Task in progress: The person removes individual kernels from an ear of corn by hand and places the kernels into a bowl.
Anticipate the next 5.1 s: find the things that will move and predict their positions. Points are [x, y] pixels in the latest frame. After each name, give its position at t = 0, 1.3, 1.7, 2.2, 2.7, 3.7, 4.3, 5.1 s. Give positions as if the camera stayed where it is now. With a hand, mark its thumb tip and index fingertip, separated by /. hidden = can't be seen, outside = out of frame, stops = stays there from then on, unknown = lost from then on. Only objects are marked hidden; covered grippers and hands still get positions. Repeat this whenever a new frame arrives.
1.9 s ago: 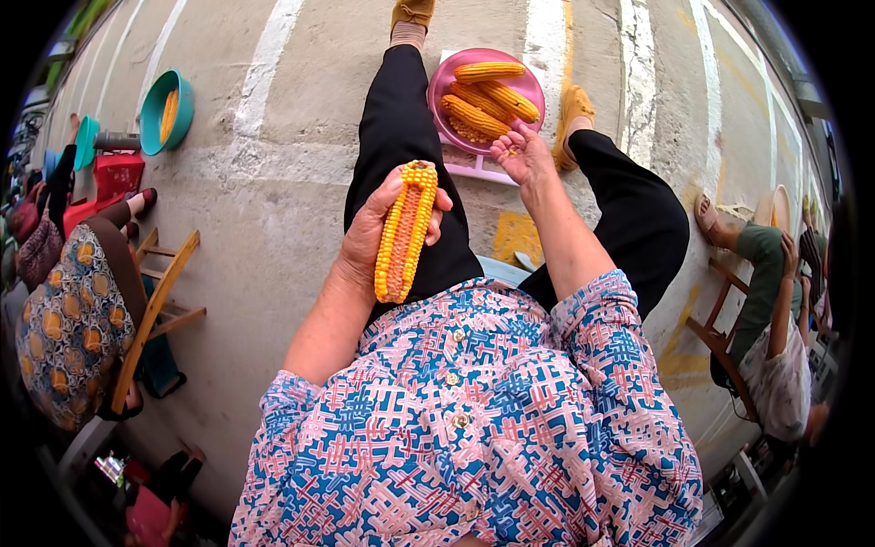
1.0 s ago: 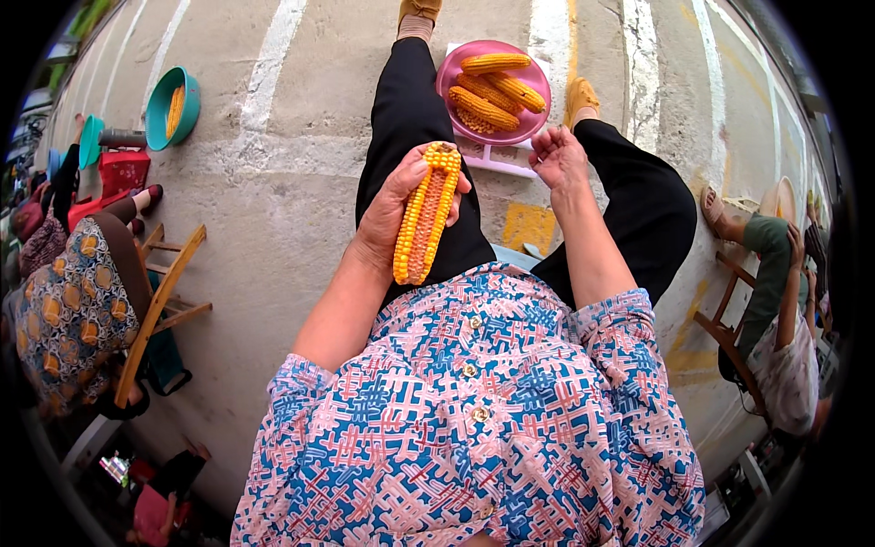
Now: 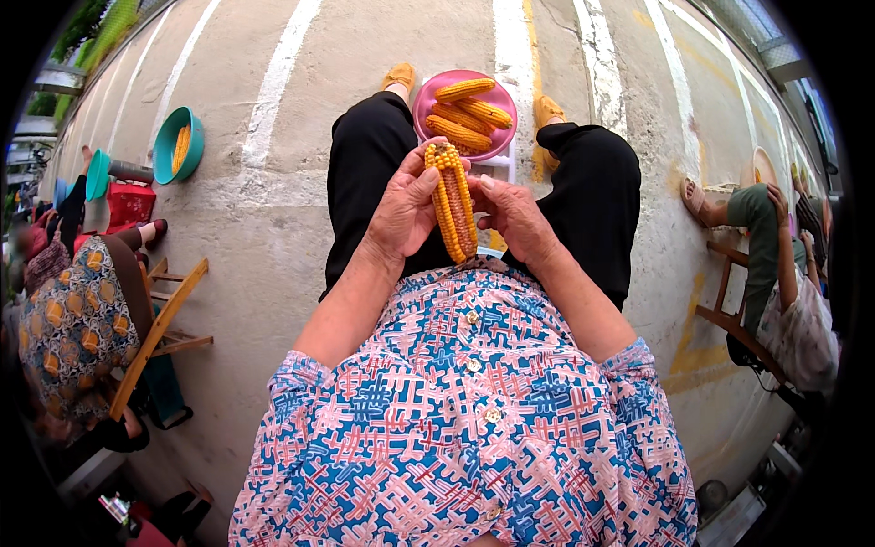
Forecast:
partly shelled ear of yellow corn: [453, 202] [468, 210] stops
left hand: [433, 167]/[445, 141] [451, 185]/[460, 163] [458, 190]/[463, 167] [458, 187]/[463, 168] [454, 188]/[460, 173] stops
right hand: [486, 177]/[463, 184] [485, 186]/[466, 201] [483, 183]/[467, 204] [479, 187]/[466, 204] [472, 195]/[469, 203] [481, 187]/[474, 188] [500, 183]/[492, 183] [476, 184]/[467, 188]

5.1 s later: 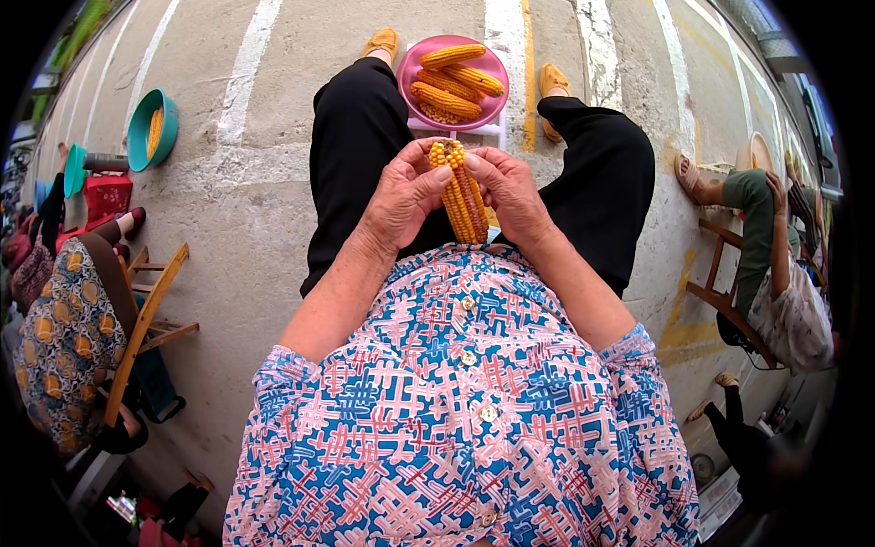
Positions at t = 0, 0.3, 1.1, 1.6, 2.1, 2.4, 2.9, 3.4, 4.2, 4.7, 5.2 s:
right hand: [470, 157]/[459, 161] [469, 162]/[458, 160] [470, 160]/[460, 161] [467, 161]/[457, 161] [463, 168]/[453, 160] [464, 173]/[456, 163] [462, 171]/[455, 163] [470, 162]/[455, 159] [471, 161]/[458, 163] [460, 174]/[455, 168] [458, 174]/[452, 168]

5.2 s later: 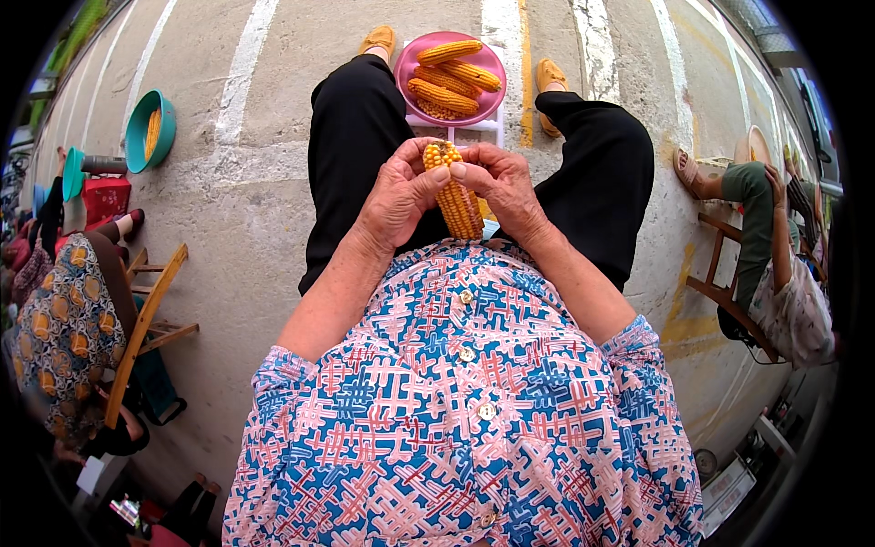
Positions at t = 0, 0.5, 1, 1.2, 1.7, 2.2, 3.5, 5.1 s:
small handful of loose corn kernels: hidden hidden hidden hidden [496, 158] [513, 168] hidden hidden
right hand: [455, 167]/[449, 161] [458, 166]/[453, 161] [470, 158]/[455, 158] [487, 152]/[475, 144] [534, 127]/[486, 132] [533, 138]/[510, 145] [480, 74]/[466, 89] [492, 140]/[492, 120]

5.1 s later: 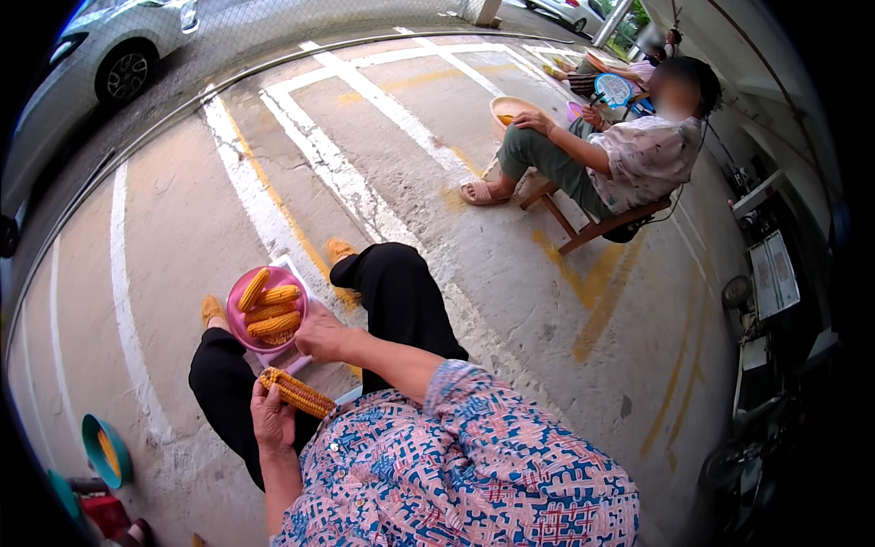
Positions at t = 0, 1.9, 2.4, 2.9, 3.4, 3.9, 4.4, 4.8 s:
partly shelled ear of yellow corn: [297, 392] [301, 392] [302, 389] [308, 379] stops
left hand: [273, 385]/[271, 371] [274, 383]/[272, 371] [273, 382]/[272, 371] [283, 375]/[278, 356] stops
right hand: [300, 347]/[292, 333] [297, 376]/[303, 392] [299, 378]/[295, 386] [307, 356]/[302, 372] stops

